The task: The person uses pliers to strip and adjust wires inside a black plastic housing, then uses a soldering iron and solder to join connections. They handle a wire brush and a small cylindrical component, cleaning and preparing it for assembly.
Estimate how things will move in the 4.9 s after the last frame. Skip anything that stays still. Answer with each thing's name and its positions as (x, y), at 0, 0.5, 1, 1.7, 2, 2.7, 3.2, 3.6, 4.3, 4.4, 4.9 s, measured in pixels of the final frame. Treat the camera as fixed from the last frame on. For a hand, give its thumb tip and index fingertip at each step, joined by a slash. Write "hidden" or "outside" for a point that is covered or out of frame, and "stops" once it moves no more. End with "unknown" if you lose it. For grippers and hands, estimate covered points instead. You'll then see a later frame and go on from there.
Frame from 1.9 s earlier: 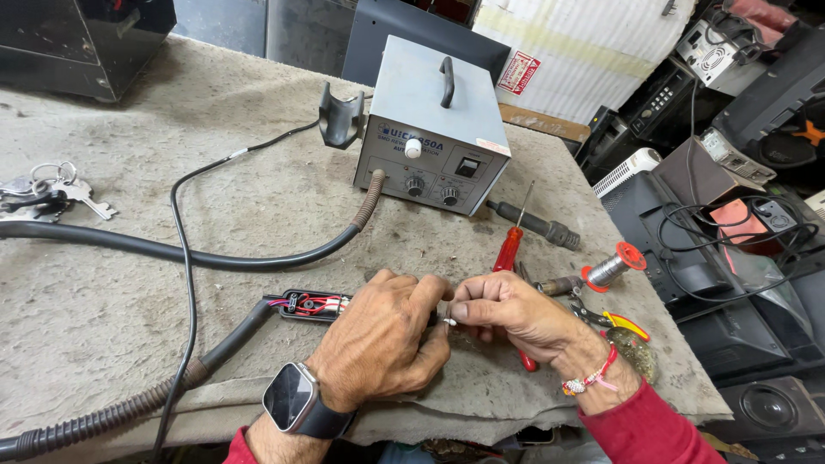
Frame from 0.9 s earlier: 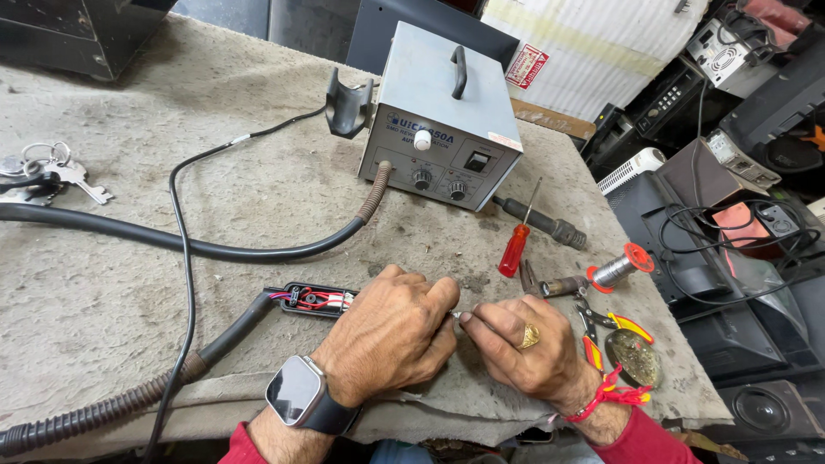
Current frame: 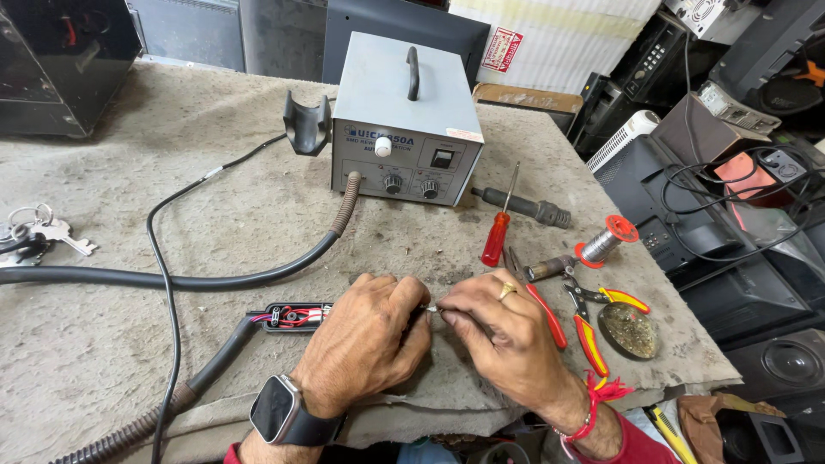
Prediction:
left hand: (427, 321)/(414, 308) (427, 324)/(412, 316) (426, 320)/(416, 304) (427, 321)/(432, 291) (427, 320)/(432, 297) (425, 328)/(422, 313) (427, 324)/(426, 304) (425, 319)/(428, 295) (426, 324)/(425, 258) (425, 325)/(425, 257) (423, 328)/(422, 246)
right hand: (452, 315)/(450, 302) (447, 327)/(445, 310) (432, 333)/(440, 292) (434, 319)/(460, 288) (438, 315)/(456, 291) (459, 328)/(441, 315) (447, 318)/(452, 292) (437, 317)/(463, 289) (450, 303)/(451, 277) (442, 302)/(449, 274) (435, 294)/(432, 272)

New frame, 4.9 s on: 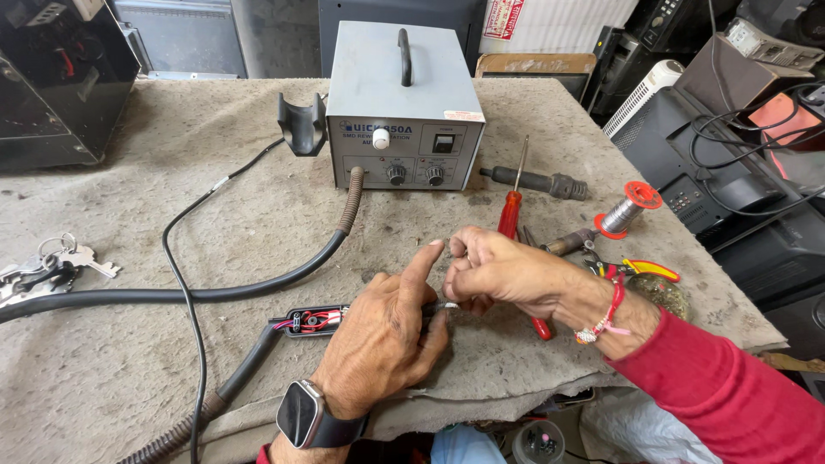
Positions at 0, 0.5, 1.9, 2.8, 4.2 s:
left hand: (441, 321)/(430, 238) (441, 324)/(421, 237) (439, 322)/(447, 298) stops
right hand: (451, 284)/(447, 261) (447, 290)/(442, 272) (460, 305)/(465, 297) (477, 309)/(465, 293) (473, 335)/(480, 320)

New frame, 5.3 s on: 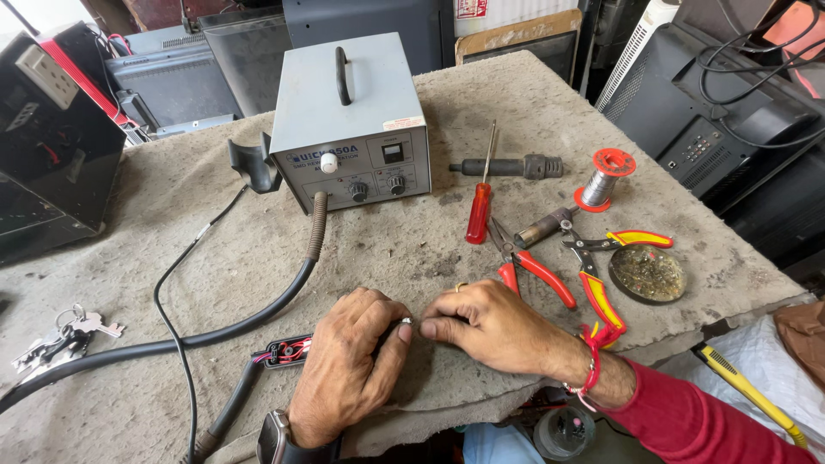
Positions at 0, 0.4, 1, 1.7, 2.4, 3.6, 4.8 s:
right hand: (424, 334)/(427, 327) (419, 356)/(428, 343) (443, 333)/(419, 313) (423, 324)/(427, 317) (440, 325)/(423, 314) (424, 319)/(431, 328) (431, 328)/(403, 311)

